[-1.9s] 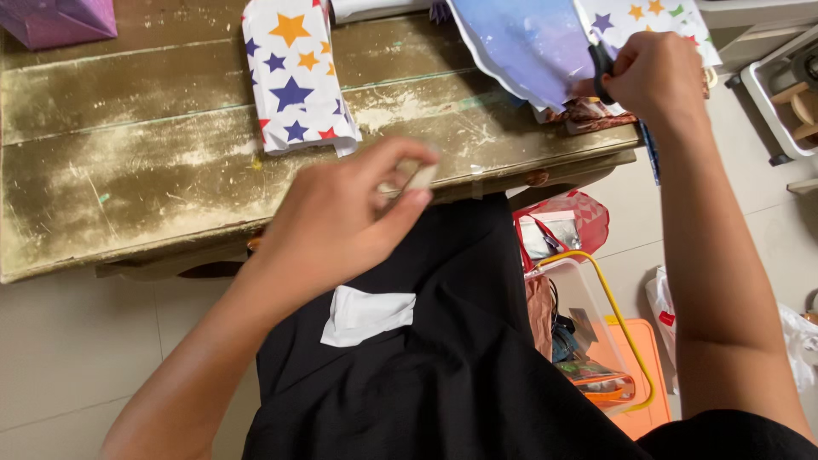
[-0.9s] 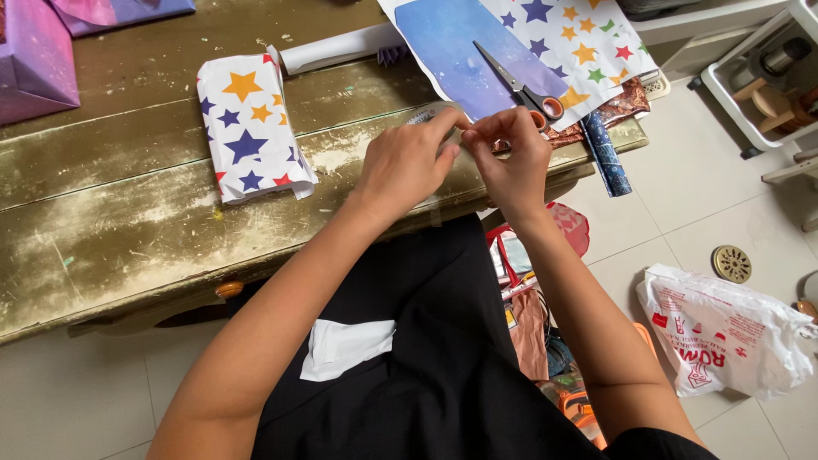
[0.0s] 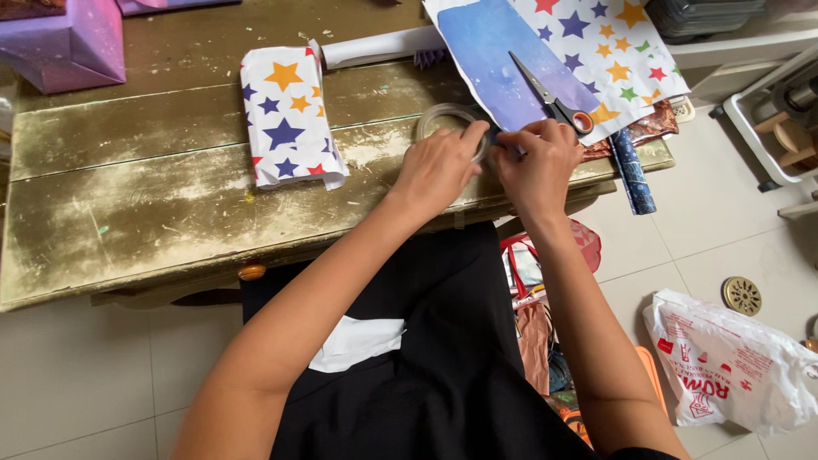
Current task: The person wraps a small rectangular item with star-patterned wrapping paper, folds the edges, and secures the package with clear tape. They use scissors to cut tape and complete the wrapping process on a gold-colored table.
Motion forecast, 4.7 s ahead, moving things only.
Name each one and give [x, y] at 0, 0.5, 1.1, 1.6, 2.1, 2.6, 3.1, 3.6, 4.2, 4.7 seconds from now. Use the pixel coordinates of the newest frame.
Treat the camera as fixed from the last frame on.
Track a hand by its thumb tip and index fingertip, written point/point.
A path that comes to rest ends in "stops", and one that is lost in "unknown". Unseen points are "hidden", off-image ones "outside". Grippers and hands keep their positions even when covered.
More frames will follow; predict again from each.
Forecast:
star-patterned wrapped package: [290, 118] [290, 118] [297, 114] [303, 117] [295, 123] [293, 142] [280, 174] [289, 148] [299, 139] [301, 140]
small piece of clear tape: [459, 218] [465, 213] [465, 181] [407, 176] hidden hidden hidden hidden hidden hidden
left hand: [476, 168]/[480, 124] [301, 113]/[272, 89] [341, 120]/[254, 67] [336, 121]/[271, 63] [324, 129]/[275, 71] [319, 179]/[291, 78] [299, 184]/[336, 139] [292, 146]/[323, 128] [294, 133]/[324, 114] [295, 134]/[325, 117]
right hand: [498, 150]/[503, 138] [476, 224]/[471, 223] [478, 185]/[474, 186] [415, 183]/[435, 142] [309, 195]/[361, 98] [354, 143]/[404, 78] [372, 201]/[366, 196] [359, 148]/[357, 137] [356, 130]/[357, 122] [341, 140]/[366, 120]

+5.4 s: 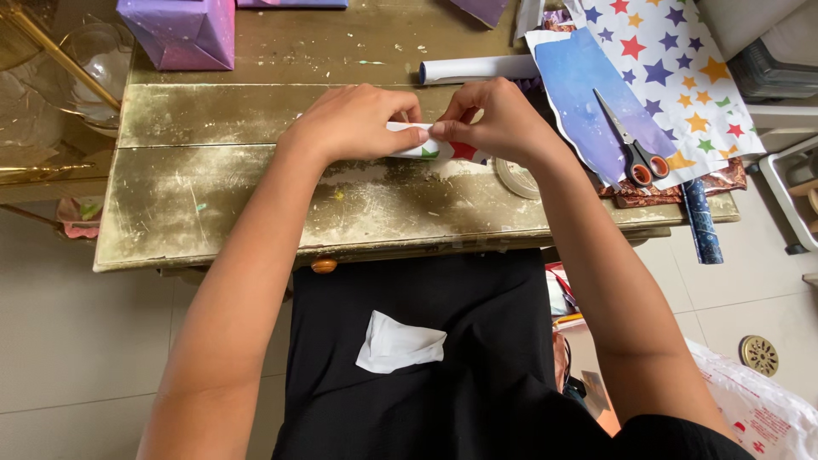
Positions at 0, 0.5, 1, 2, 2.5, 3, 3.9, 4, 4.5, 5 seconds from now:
star-patterned wrapped package: [403, 141] [391, 133] [474, 115] [427, 113] [418, 101] [404, 99] [418, 101] [436, 99] [453, 96] [449, 102]
left hand: [427, 142]/[410, 126] [424, 161]/[436, 115] [432, 136]/[410, 108] [447, 150]/[456, 143] [444, 139]/[461, 145] [444, 136]/[459, 147] [427, 127]/[424, 112] [429, 127]/[421, 102] [437, 124]/[433, 99] [436, 110]/[418, 107]
right hand: [435, 130]/[449, 129] [468, 94]/[460, 86] [492, 147]/[534, 107] [478, 138]/[494, 122] [481, 118]/[485, 120] [486, 128]/[491, 125] [521, 125]/[529, 95] [488, 139]/[504, 95] [466, 132]/[475, 100] [479, 123]/[490, 96]

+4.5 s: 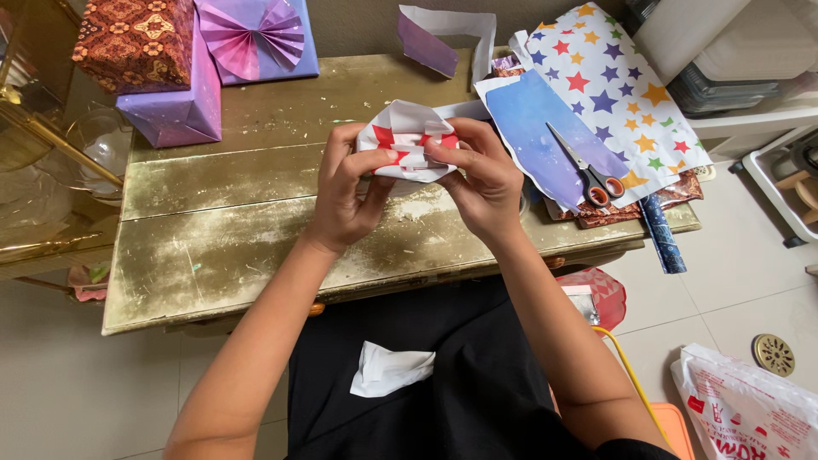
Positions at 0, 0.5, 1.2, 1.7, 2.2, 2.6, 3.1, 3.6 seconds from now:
star-patterned wrapped package: [409, 147] [404, 153] [411, 157] [407, 169] [401, 175] [413, 181] [404, 187] [408, 181]
left hand: [398, 172]/[389, 153] [392, 162]/[379, 159] [397, 196]/[383, 153] [392, 175]/[377, 170] [385, 180]/[367, 161] [401, 188]/[385, 174] [411, 236]/[369, 186] [400, 183]/[366, 178]
right hand: [427, 175]/[428, 148] [434, 168]/[440, 145] [435, 188]/[447, 175] [432, 194]/[433, 179] [426, 195]/[432, 175] [435, 201]/[445, 189] [434, 210]/[466, 168] [440, 197]/[454, 185]

